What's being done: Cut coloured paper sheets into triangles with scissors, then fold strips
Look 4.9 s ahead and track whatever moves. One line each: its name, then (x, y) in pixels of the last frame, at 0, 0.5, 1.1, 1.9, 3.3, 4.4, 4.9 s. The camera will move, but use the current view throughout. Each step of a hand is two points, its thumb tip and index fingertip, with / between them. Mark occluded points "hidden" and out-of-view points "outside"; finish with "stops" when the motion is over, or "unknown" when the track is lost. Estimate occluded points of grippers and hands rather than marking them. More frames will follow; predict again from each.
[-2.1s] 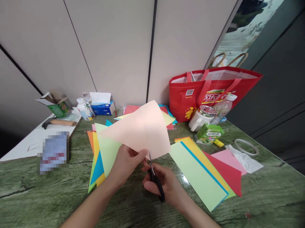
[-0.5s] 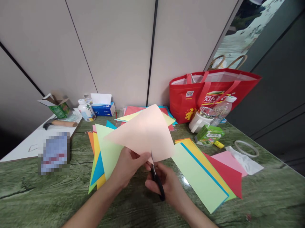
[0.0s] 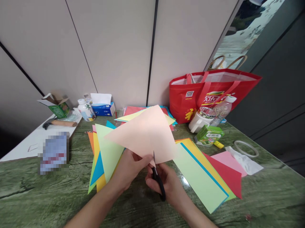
peach paper folded into a triangle: (141, 134) (141, 134) (142, 132) (136, 131) (133, 132) (133, 130) (113, 122)
left hand: (154, 157)/(153, 159) (154, 156)/(154, 160) (152, 153)/(150, 147) (150, 154)/(148, 152) (150, 155)/(147, 150) (149, 151)/(145, 145) (142, 148)/(142, 146)
right hand: (144, 183)/(151, 172) (145, 180)/(150, 172) (146, 178)/(150, 172) (146, 185)/(147, 169) (146, 181)/(148, 169) (146, 178)/(148, 170) (146, 184)/(155, 179)

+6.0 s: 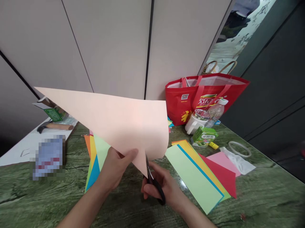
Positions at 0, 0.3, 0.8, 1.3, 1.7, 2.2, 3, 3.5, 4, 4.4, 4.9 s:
black-handled scissors: (152, 179) (157, 179) (161, 182) (161, 183) (160, 182) (161, 182) (160, 181) (163, 181) (162, 183) stops
peach paper folded into a triangle: (115, 124) (121, 128) (123, 131) (123, 131) (123, 132) (123, 132) (127, 135) (131, 138) (130, 137) (124, 138) (123, 138)
left hand: (139, 149)/(139, 145) (144, 154)/(143, 151) (145, 157)/(144, 153) (146, 157)/(145, 153) (145, 157)/(144, 155) (145, 156)/(145, 155) (145, 156)/(142, 150) (148, 159)/(148, 158) (146, 155)/(146, 151) (142, 155)/(138, 151) (142, 156)/(139, 152)
right hand: (143, 190)/(139, 164) (144, 184)/(145, 170) (144, 181)/(145, 170) (144, 183)/(148, 173) (144, 181)/(149, 175) (145, 176)/(148, 176) (143, 182)/(147, 170) (145, 180)/(147, 170) (143, 182)/(147, 171) (142, 186)/(146, 173) (143, 183)/(146, 174)

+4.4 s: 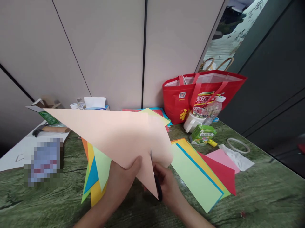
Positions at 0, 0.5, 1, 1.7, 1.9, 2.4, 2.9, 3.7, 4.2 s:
black-handled scissors: (158, 186) (159, 186) (159, 186) (162, 185) (162, 184) (156, 153) (156, 152) (159, 150) (160, 149)
peach paper folded into a triangle: (121, 139) (120, 140) (120, 140) (126, 142) (127, 143) (129, 143) (129, 143) (131, 142) (133, 147)
left hand: (139, 156)/(135, 153) (139, 158)/(137, 153) (139, 157)/(137, 152) (143, 160)/(141, 153) (145, 160)/(144, 157) (148, 161)/(147, 164) (148, 161)/(147, 165) (137, 156)/(137, 152) (138, 156)/(136, 153)
right hand: (139, 188)/(143, 175) (141, 186)/(144, 176) (144, 180)/(144, 175) (144, 179)/(148, 169) (144, 181)/(148, 170) (145, 180)/(146, 172) (146, 173)/(145, 172) (143, 180)/(145, 167) (145, 178)/(148, 161)

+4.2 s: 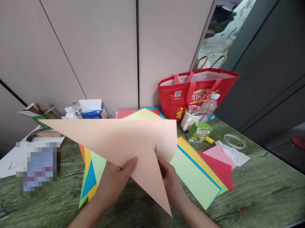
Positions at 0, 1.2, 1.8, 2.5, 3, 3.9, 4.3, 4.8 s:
black-handled scissors: (156, 149) (155, 148) (157, 148) (160, 148) (159, 147) (163, 177) (164, 175) (166, 173)
peach paper folded into a triangle: (130, 149) (129, 150) (131, 151) (135, 154) (135, 154) (134, 153) (136, 157) (139, 158)
left hand: (134, 157)/(133, 154) (137, 157)/(136, 156) (141, 158)/(139, 156) (143, 160)/(142, 157) (143, 160)/(142, 158) (136, 154)/(133, 146) (138, 154)/(134, 143) (141, 158)/(135, 144)
right hand: (141, 180)/(145, 162) (142, 178)/(145, 164) (143, 175)/(146, 164) (146, 171)/(149, 162) (146, 172)/(151, 165) (146, 173)/(150, 165) (147, 173)/(151, 162) (148, 169)/(153, 160)

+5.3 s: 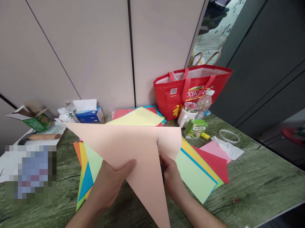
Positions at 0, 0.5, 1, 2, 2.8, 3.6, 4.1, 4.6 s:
black-handled scissors: (163, 171) (162, 171) (163, 170) (164, 168) (165, 166) (167, 165) stops
peach paper folded into a triangle: (134, 158) (134, 157) (135, 158) (139, 160) (139, 160) (142, 161) stops
left hand: (137, 158)/(128, 143) (137, 159)/(129, 144) (137, 159)/(130, 146) (140, 161)/(137, 153) (140, 162)/(135, 150) (141, 164)/(136, 151) stops
right hand: (146, 169)/(149, 160) (146, 167)/(147, 158) (146, 167)/(148, 157) (149, 165)/(152, 156) (149, 166)/(151, 156) (152, 162)/(154, 154) (153, 161)/(154, 154) (156, 162)/(152, 152)

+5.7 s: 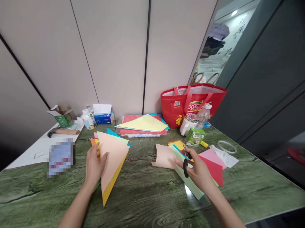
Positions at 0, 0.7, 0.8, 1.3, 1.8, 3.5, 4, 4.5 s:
black-handled scissors: (186, 161) (168, 151) (165, 152) (148, 159) (149, 163) (190, 161) (165, 128) (156, 127)
peach paper strip: (165, 156) (152, 152) (152, 153) (153, 148) (153, 148) (173, 156) (176, 163) (176, 163)
right hand: (176, 162)/(181, 153) (163, 152)/(166, 148) (161, 153)/(163, 149) (154, 171)/(146, 165) (154, 166)/(148, 160) (193, 160)/(187, 161) (167, 133)/(163, 128) (155, 129)/(155, 126)

